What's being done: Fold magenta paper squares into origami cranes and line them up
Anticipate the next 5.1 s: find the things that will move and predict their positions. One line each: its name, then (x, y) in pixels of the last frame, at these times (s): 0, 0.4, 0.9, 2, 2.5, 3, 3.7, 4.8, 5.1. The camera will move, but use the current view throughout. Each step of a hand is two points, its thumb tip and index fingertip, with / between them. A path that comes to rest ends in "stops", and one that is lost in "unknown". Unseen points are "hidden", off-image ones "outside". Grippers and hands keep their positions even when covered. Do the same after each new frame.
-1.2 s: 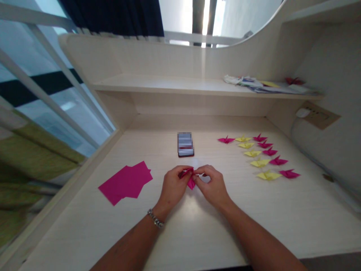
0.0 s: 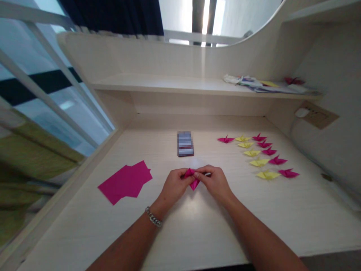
partly folded magenta origami paper: (193, 180) (194, 181) (192, 178) (192, 178) (193, 176) (197, 172) (198, 174) (199, 177) (199, 178)
left hand: (197, 176)/(199, 178) (198, 180)/(199, 185) (195, 174)/(198, 174) (195, 175)/(194, 163) (197, 176)/(195, 170) (196, 176)/(197, 166) (193, 173)/(196, 169) stops

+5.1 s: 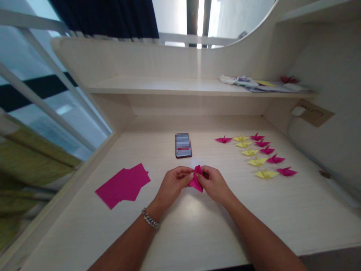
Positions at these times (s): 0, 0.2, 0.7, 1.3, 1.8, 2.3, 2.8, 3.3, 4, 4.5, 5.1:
partly folded magenta origami paper: (197, 179) (196, 178) (195, 179) (194, 181) (193, 182) (194, 187) (194, 191) (195, 193) (195, 189) (193, 175) (192, 173)
left hand: (195, 177)/(194, 173) (196, 178)/(195, 175) (195, 178)/(195, 175) (194, 178)/(195, 175) (193, 176)/(195, 175) (197, 182)/(197, 183) (197, 187)/(196, 191) (197, 188)/(195, 192) (198, 184)/(196, 189) (196, 178)/(196, 170) (199, 187)/(195, 168)
right hand: (195, 175)/(196, 178) (196, 176)/(195, 175) (195, 174)/(192, 175) (195, 173)/(194, 177) (194, 173)/(193, 178) (196, 176)/(194, 170) (197, 175)/(196, 171) (197, 179)/(196, 173) (198, 169)/(197, 168) (195, 173)/(196, 172) (195, 172)/(196, 168)

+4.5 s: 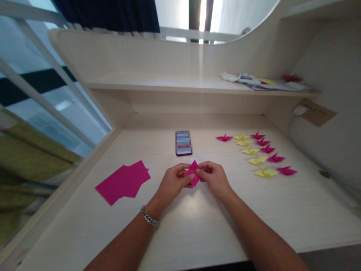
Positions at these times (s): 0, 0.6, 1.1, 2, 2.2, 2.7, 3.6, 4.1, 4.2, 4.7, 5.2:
left hand: (196, 176)/(196, 167) (199, 185)/(196, 166) (192, 174)/(193, 172) (194, 176)/(194, 172) (192, 176)/(193, 170) (190, 173)/(189, 166) (191, 168)/(190, 165) (191, 169)/(189, 165) (192, 170)/(190, 165) (192, 173)/(191, 165) (190, 173)/(190, 166)

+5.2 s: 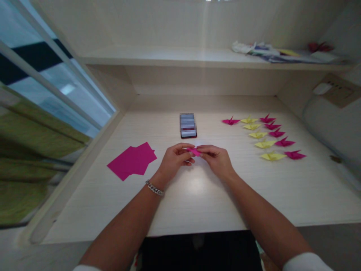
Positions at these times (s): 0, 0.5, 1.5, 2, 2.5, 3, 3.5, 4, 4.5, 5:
partly folded magenta origami paper: (196, 152) (195, 150) (196, 149) (197, 150) (196, 157) (194, 159) (194, 155) (194, 156) (192, 157) (195, 159)
left hand: (194, 154)/(194, 147) (194, 153)/(195, 149) (193, 150)/(195, 143) (192, 151)/(195, 143) (196, 156)/(198, 149) (195, 159)/(198, 154) (194, 156)/(196, 152) (194, 157)/(196, 152) (194, 155)/(196, 151) (199, 157)/(200, 153)

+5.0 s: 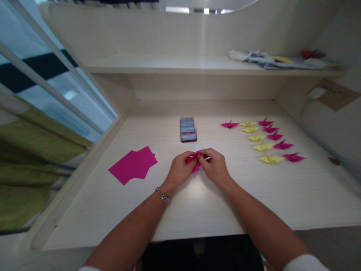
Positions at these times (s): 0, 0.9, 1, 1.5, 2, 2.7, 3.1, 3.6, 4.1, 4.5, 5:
left hand: (199, 160)/(200, 157) (197, 156)/(196, 154) (197, 157)/(196, 154) (198, 160)/(198, 153) (201, 162)/(200, 152) (201, 160)/(201, 154) (199, 160)/(200, 153) (198, 162)/(200, 153) (199, 160)/(198, 151) (198, 157)/(199, 158) (202, 162)/(201, 168)

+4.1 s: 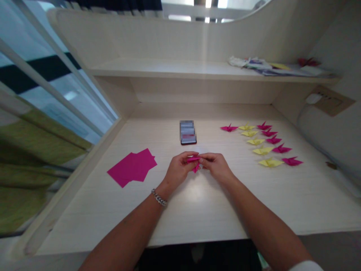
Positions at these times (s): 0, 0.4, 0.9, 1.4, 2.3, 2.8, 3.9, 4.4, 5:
partly folded magenta origami paper: (195, 162) (195, 162) (197, 168) (194, 162) (200, 160) (199, 159) (200, 167) (200, 167) (200, 160)
left hand: (199, 163)/(198, 154) (198, 160)/(199, 161) (202, 165)/(201, 171) (199, 160)/(197, 159) (197, 159)/(199, 157) (199, 158)/(198, 158) (202, 165)/(201, 166) (202, 164)/(201, 166) (199, 161)/(197, 154)

